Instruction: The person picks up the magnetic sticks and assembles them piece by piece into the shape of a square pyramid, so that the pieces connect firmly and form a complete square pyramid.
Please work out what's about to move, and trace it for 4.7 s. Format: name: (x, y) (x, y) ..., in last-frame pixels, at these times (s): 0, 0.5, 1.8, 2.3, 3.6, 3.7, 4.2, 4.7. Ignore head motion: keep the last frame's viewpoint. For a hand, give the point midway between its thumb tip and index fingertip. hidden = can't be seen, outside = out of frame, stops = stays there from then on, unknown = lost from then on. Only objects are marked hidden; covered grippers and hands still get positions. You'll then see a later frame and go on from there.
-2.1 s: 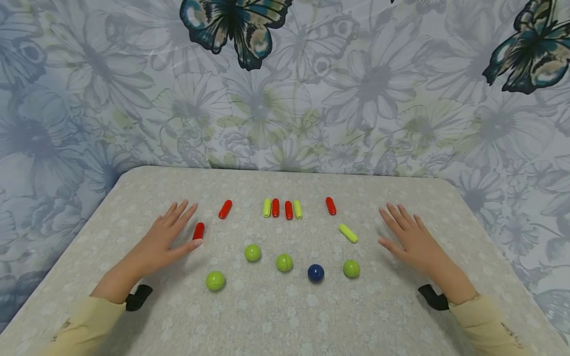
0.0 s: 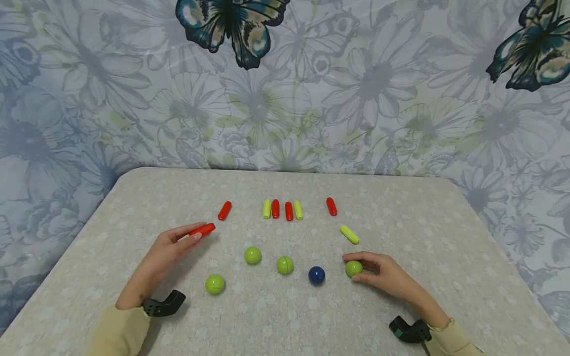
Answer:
red magnetic stick: (204, 230) (269, 270) (282, 289) (281, 289) (284, 296) stops
green magnetic ball: (354, 268) (354, 268) (336, 297) (308, 299) stops
green magnetic ball: (253, 255) (253, 255) (253, 255) (253, 255) (253, 255) (253, 257) (254, 263) (260, 289)
left hand: (197, 230) (261, 267) (275, 291) (275, 290) (254, 255) (251, 257) (254, 267) (257, 290)
right hand: (341, 267) (341, 268) (324, 298) (298, 300) stops

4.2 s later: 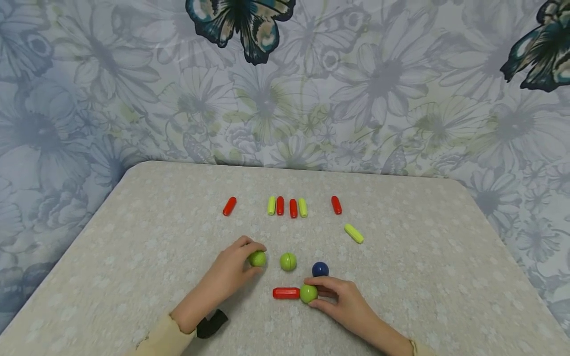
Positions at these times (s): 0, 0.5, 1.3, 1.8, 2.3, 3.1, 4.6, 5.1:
red magnetic stick: (286, 293) (286, 293) (285, 283) (283, 279) stops
yellow-green magnetic stick: (272, 206) (272, 206) (272, 206) (272, 206) (272, 206) (272, 204) (260, 251) (263, 253)
green magnetic ball: (309, 293) (309, 292) (303, 298) (290, 305) (284, 303) stops
green magnetic ball: (257, 258) (262, 284) (268, 269) (279, 260) (283, 256) stops
left hand: (257, 262) (260, 285) (261, 268) (272, 257) (269, 240) (269, 203) (255, 250) (258, 252)

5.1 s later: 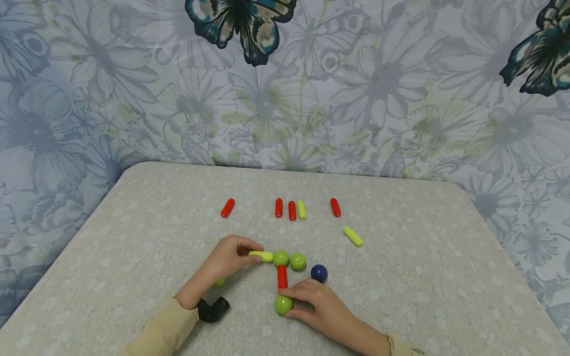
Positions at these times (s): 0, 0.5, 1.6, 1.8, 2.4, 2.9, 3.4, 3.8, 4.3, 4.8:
red magnetic stick: (282, 279) (282, 279) (282, 279) (282, 279) (282, 279) (282, 279) (275, 278) (254, 284) stops
yellow-green magnetic stick: (261, 256) (262, 257) (262, 256) (262, 256) (262, 256) (262, 256) (261, 252) (262, 253) (269, 262) (274, 264)
green magnetic ball: (284, 305) (284, 303) (281, 303) (281, 303) (281, 303) (281, 303) (269, 300) (234, 296) (227, 292) (228, 289)
green magnetic ball: (281, 258) (281, 258) (281, 257) (281, 257) (281, 257) (281, 256) (280, 256) (272, 272) (270, 285) (271, 288)
green magnetic ball: (219, 281) (219, 281) (219, 281) (203, 277) (237, 256) (243, 250) (242, 249) (253, 239) (268, 243) (274, 244)
left hand: (256, 255) (256, 257) (235, 261) (213, 275) (236, 256) (257, 269) (264, 297) (235, 296) (229, 292) (242, 291)
right hand: (274, 304) (275, 302) (272, 255) (272, 256) (273, 255) (273, 255) (272, 256) (261, 273) (261, 287) (262, 290)

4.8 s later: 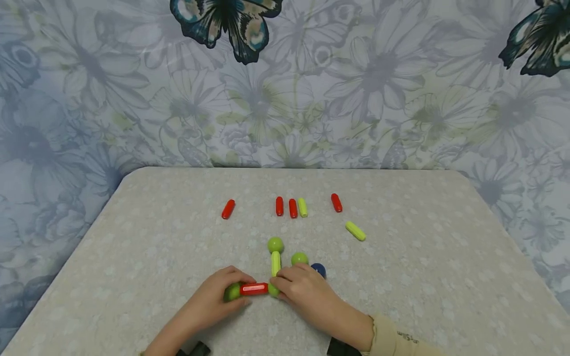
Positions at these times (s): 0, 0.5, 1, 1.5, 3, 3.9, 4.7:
yellow-green magnetic stick: (276, 264) (290, 265) stops
yellow-green magnetic stick: (355, 230) (355, 230) (354, 229) (343, 225) (260, 244) (265, 244) (270, 245)
green magnetic ball: (275, 288) (290, 286) stops
right hand: (267, 290) (272, 277) (348, 230) (340, 231) (260, 247) (262, 245) (297, 247)

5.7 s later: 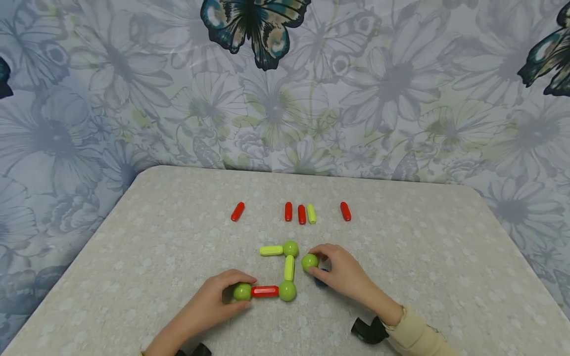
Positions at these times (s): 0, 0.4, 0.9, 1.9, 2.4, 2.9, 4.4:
green magnetic ball: (310, 262) (294, 231) (249, 244) (254, 249) stops
right hand: (301, 262) (284, 233) (241, 245) (253, 250) (257, 248) (288, 242) (285, 281)

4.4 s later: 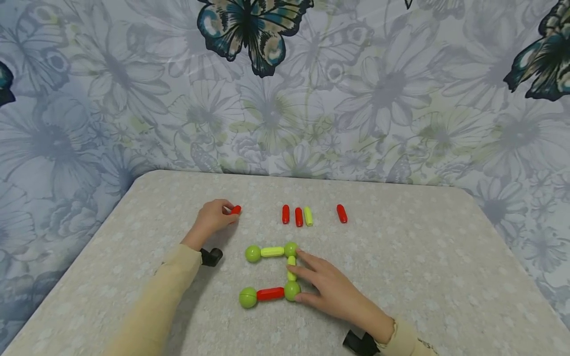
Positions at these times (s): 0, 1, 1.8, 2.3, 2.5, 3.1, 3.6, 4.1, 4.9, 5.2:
red magnetic stick: (235, 211) (247, 273) (251, 271) (251, 271) (251, 270) (251, 270) (252, 270) (253, 262) (253, 262) hidden
red magnetic stick: (342, 214) (342, 214) (342, 214) (342, 214) (342, 214) (328, 221) (266, 261) (251, 277) stops
left hand: (228, 213) (240, 267) (243, 256) (244, 256) (243, 256) (245, 257) (243, 256) (240, 257) (243, 253) (249, 250)
right hand: (283, 283) (283, 283) (285, 281) (327, 213) (335, 206) (319, 218) (258, 257) (242, 275) (281, 253) (276, 278)

